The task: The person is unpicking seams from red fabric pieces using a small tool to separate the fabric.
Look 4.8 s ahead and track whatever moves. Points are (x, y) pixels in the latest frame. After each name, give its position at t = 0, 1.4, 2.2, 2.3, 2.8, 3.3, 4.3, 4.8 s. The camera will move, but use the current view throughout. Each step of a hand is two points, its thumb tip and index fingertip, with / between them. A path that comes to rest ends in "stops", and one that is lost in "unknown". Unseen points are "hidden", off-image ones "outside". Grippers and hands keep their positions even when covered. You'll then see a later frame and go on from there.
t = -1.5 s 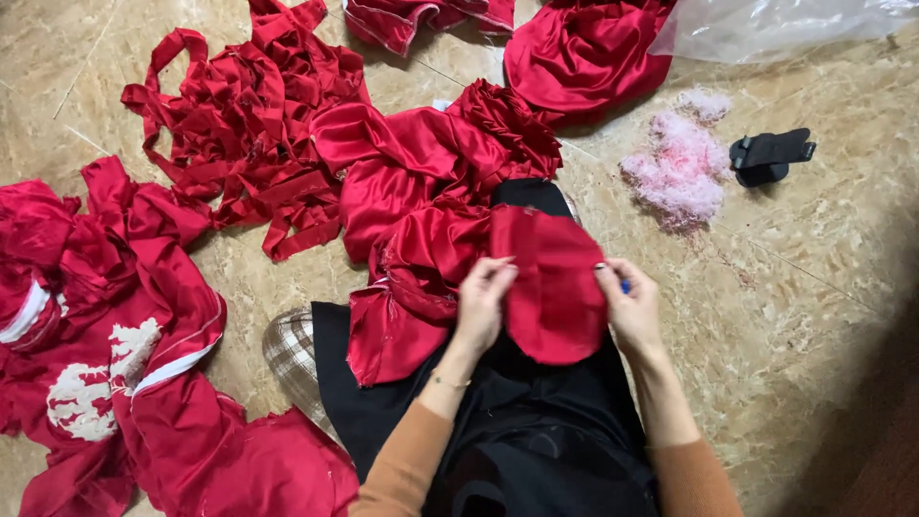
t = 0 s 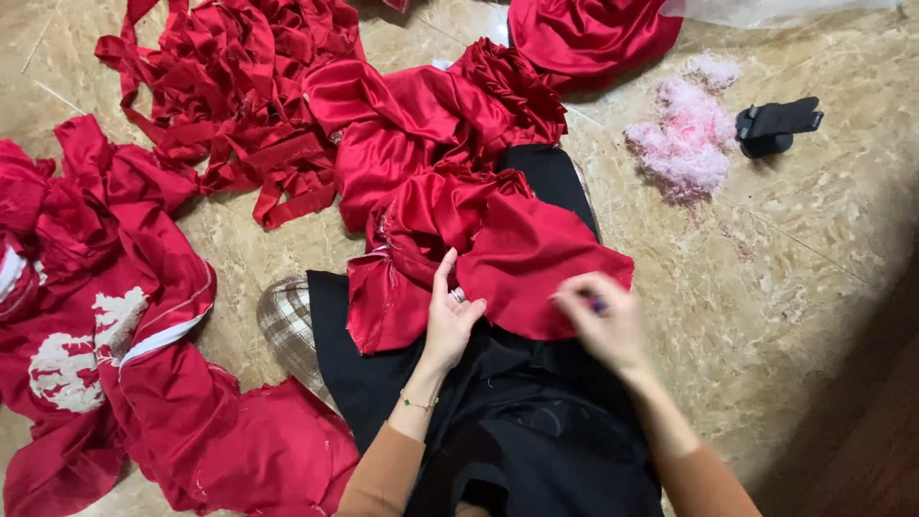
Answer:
rounded red fabric piece: (543, 267) (545, 262) (229, 415) (212, 453) outside stops
blue seam ripper: (597, 304) (763, 192) (595, 215) (605, 214) (660, 207) (722, 199) (490, 332) (546, 298)
red garment section with white trim: (416, 251) (416, 251) (416, 251) (416, 251) (415, 252) (392, 277) (388, 285) (408, 294)
left hand: (485, 306)/(447, 250) (473, 283)/(458, 226) (225, 500)/(209, 461) (248, 503)/(232, 483) (475, 293)/(490, 261) (456, 263)/(471, 257) (480, 251)/(420, 169) (496, 292)/(459, 205)
right hand: (555, 298)/(560, 295) (730, 179)/(742, 155) (560, 215)/(566, 202) (536, 208)/(545, 189) (507, 251)/(508, 250) (687, 168)/(691, 174) (443, 332)/(452, 318) (547, 317)/(529, 276)

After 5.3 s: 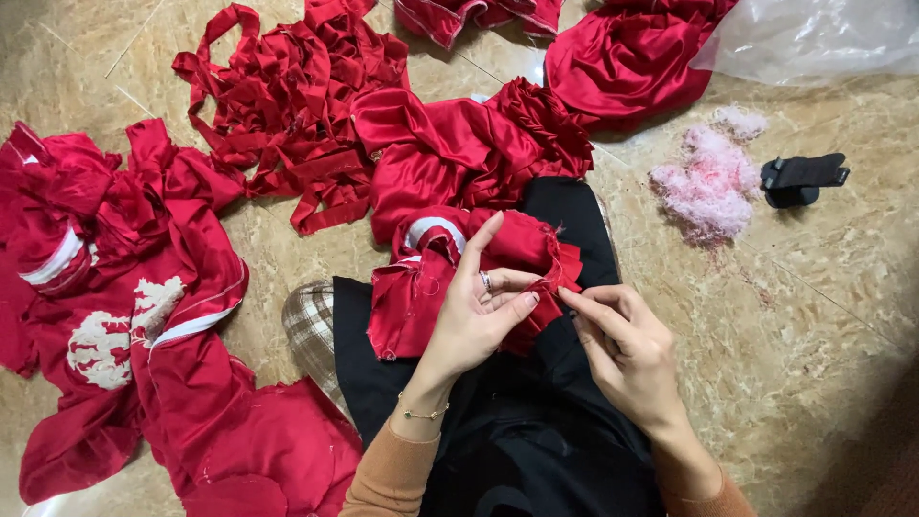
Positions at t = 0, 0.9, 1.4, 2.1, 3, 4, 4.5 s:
blue seam ripper: (586, 325) (600, 330) (617, 313) (623, 339) (625, 347) (620, 306) (594, 285)
long red fabric strip: hidden hidden hidden hidden hidden (564, 287) (542, 262)
left hand: (531, 304)/(499, 221) (538, 304)/(498, 220) (541, 298)/(499, 223) (554, 295)/(573, 260) (566, 316)/(563, 320) (572, 326)/(558, 315) (537, 273)/(535, 276)
right hand: (580, 324)/(563, 293) (572, 313)/(565, 294) (599, 303)/(589, 280) (597, 296)/(602, 299) (604, 307)/(584, 317) (582, 297)/(581, 301) (547, 278)/(553, 279)

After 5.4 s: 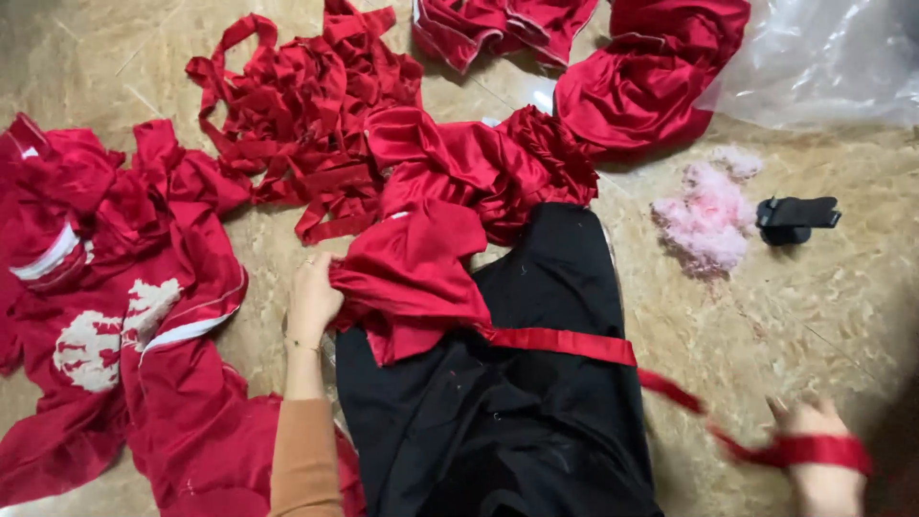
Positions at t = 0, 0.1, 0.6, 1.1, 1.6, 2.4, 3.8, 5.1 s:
blue seam ripper: hidden hidden hidden hidden hidden hidden (589, 214) (702, 401)
red garment section with white trim: (412, 280) (417, 274) (428, 273) (389, 272) (385, 280) (400, 274) (450, 266) (462, 308)
long red fabric strip: (663, 388) (673, 398) (596, 360) (614, 355) (607, 355) (685, 416) (588, 377) (668, 426)
left hand: (328, 289)/(342, 259) (350, 320)/(344, 253) (484, 296)/(483, 299) (285, 227)/(302, 228) (441, 281)/(449, 276) (301, 228)/(326, 224) (337, 216)/(342, 238) (475, 373)/(484, 362)
right hand: (760, 433)/(771, 409) (681, 348)/(689, 338) (500, 366)/(511, 377) (653, 326)/(669, 302) (491, 309)/(499, 314) (688, 416)/(696, 434) (549, 192)/(548, 216) (671, 426)/(653, 395)

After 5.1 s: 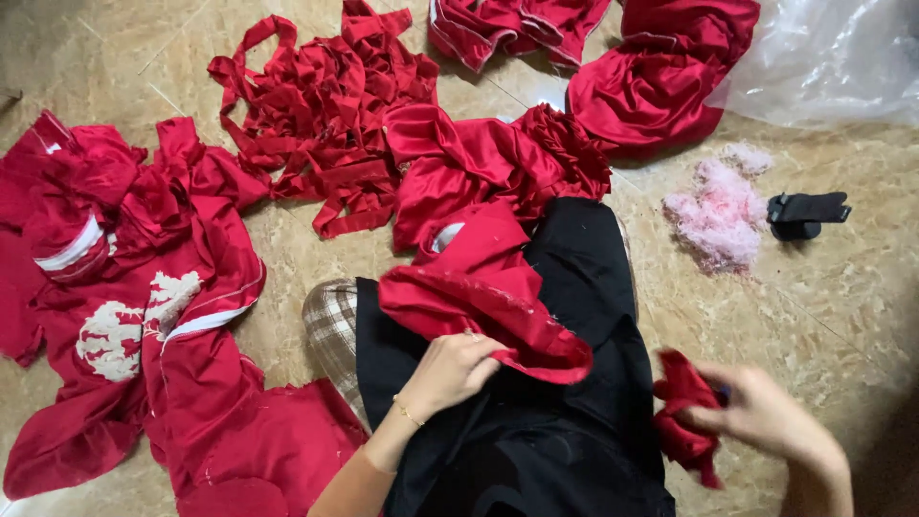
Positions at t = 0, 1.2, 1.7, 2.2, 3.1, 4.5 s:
blue seam ripper: (722, 393) (613, 312) (669, 318) (612, 310) (719, 316) (654, 302)
red garment section with white trim: (481, 299) (495, 281) (505, 281) (508, 282) (494, 290) (482, 281)
left hand: (494, 362)/(503, 352) (555, 319)/(570, 307) (557, 310)/(562, 296) (544, 283)/(546, 302) (526, 312)/(524, 286) (531, 315)/(525, 295)
right hand: (691, 419)/(672, 389) (580, 286)/(575, 293) (643, 285)/(638, 291) (580, 287)/(577, 282) (679, 287)/(682, 284) (632, 271)/(628, 279)

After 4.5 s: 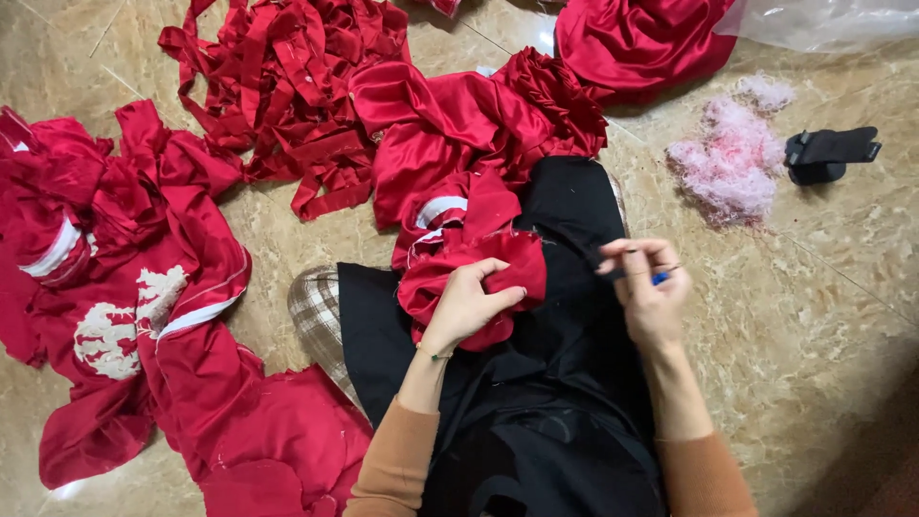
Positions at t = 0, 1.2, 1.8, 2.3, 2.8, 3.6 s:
blue seam ripper: (659, 277) (594, 258) (657, 257) (719, 256) (549, 266) (665, 311)
red garment section with white trim: (468, 261) (466, 263) (463, 263) (463, 263) (460, 263) (503, 273)
left hand: (522, 297)/(517, 273) (490, 314)/(512, 275) (500, 312)/(514, 303) (503, 316)/(497, 302) (507, 275)/(509, 268) (559, 263)/(561, 254)
right hand: (634, 243)/(630, 251) (568, 243)/(565, 244) (502, 278)/(500, 276) (702, 212)/(693, 220) (516, 274)/(517, 251) (613, 270)/(627, 258)

